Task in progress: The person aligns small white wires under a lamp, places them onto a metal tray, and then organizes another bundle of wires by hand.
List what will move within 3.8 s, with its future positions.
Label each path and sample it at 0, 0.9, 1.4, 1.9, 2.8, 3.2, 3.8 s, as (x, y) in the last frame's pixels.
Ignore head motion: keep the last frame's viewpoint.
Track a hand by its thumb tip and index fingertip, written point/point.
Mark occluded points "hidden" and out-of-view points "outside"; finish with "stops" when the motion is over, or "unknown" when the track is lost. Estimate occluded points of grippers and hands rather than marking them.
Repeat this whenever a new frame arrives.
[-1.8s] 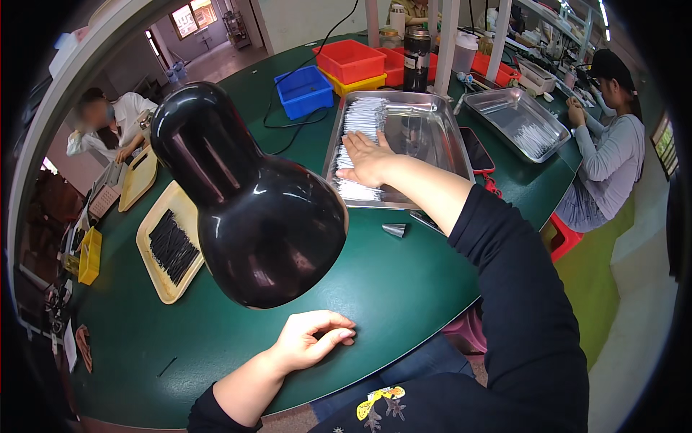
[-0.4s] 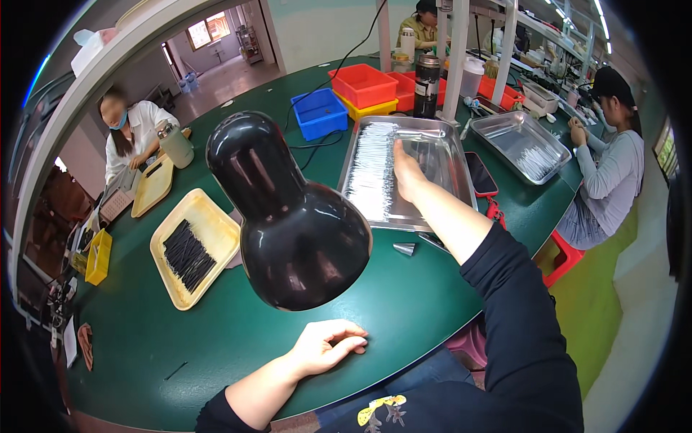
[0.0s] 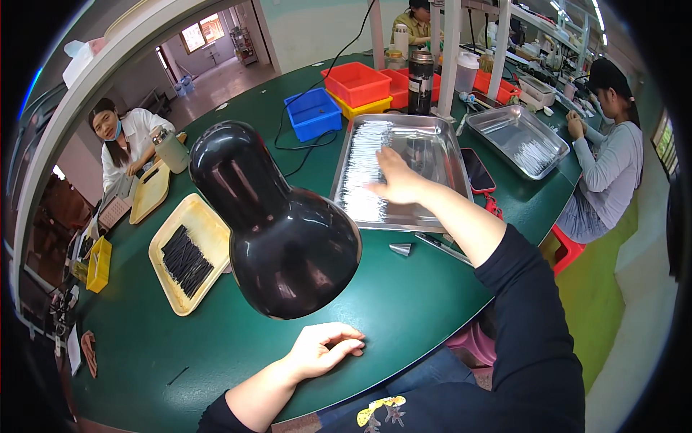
bundle of small white wires: (533, 156) (533, 156) (533, 156) (533, 156) (531, 157) (533, 155) (375, 285)
left hand: (354, 343)/(362, 338) (366, 341)/(369, 337) (351, 345)/(356, 340) (345, 337)/(344, 319) (361, 325)/(361, 325) (353, 330)/(355, 318) (327, 305)/(325, 294)
right hand: (370, 185)/(377, 156) (372, 219)/(357, 174) (510, 212)/(511, 195) (541, 164)/(541, 158) (534, 162)/(536, 149) (537, 145)/(543, 136) (359, 295)/(356, 278)

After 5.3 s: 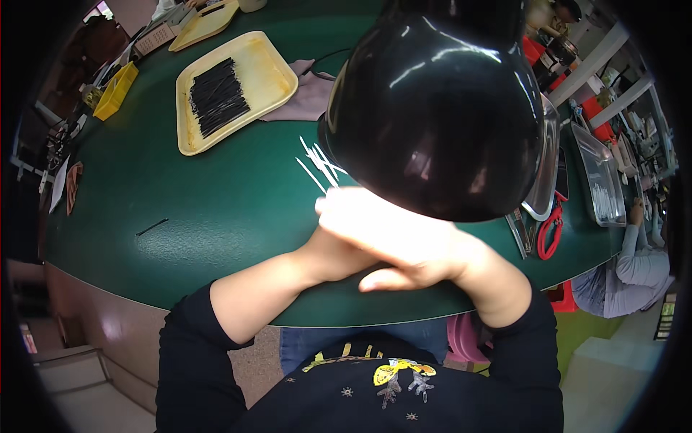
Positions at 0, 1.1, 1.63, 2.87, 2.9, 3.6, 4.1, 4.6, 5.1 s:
left hand: (390, 251)/(398, 220) (363, 234)/(364, 210) (377, 234)/(371, 240) (368, 234)/(375, 237) (367, 235)/(374, 237) (382, 240)/(383, 240) (376, 241)/(378, 249) (383, 238)/(383, 245) (383, 238)/(383, 240)

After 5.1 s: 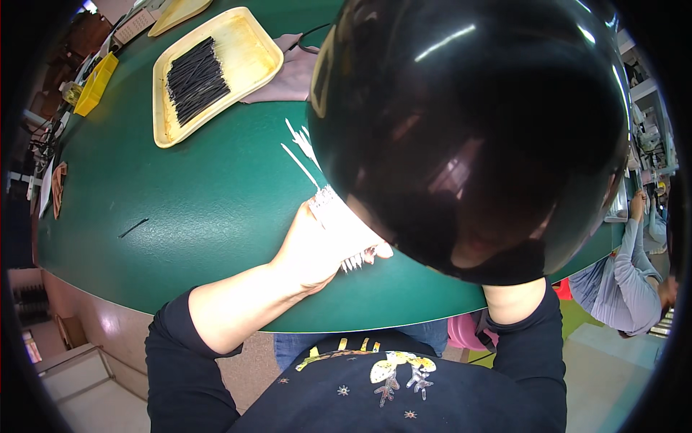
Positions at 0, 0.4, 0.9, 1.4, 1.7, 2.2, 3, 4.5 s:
left hand: (379, 238)/(379, 240) (374, 241)/(375, 241) (364, 229)/(363, 236) (382, 217)/(378, 214) (383, 215)/(379, 212) (383, 214)/(384, 210) (383, 224)/(385, 218) (351, 240)/(359, 226)

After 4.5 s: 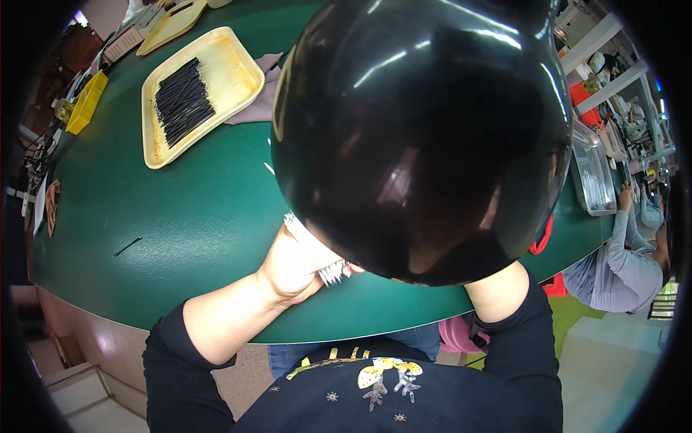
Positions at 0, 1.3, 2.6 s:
bundle of small white wires: (316, 248) (362, 249) hidden
left hand: (335, 253)/(342, 239) (388, 275)/(390, 260) unknown
right hand: (426, 163)/(408, 156) (397, 145)/(374, 129) (286, 104)/(294, 98)

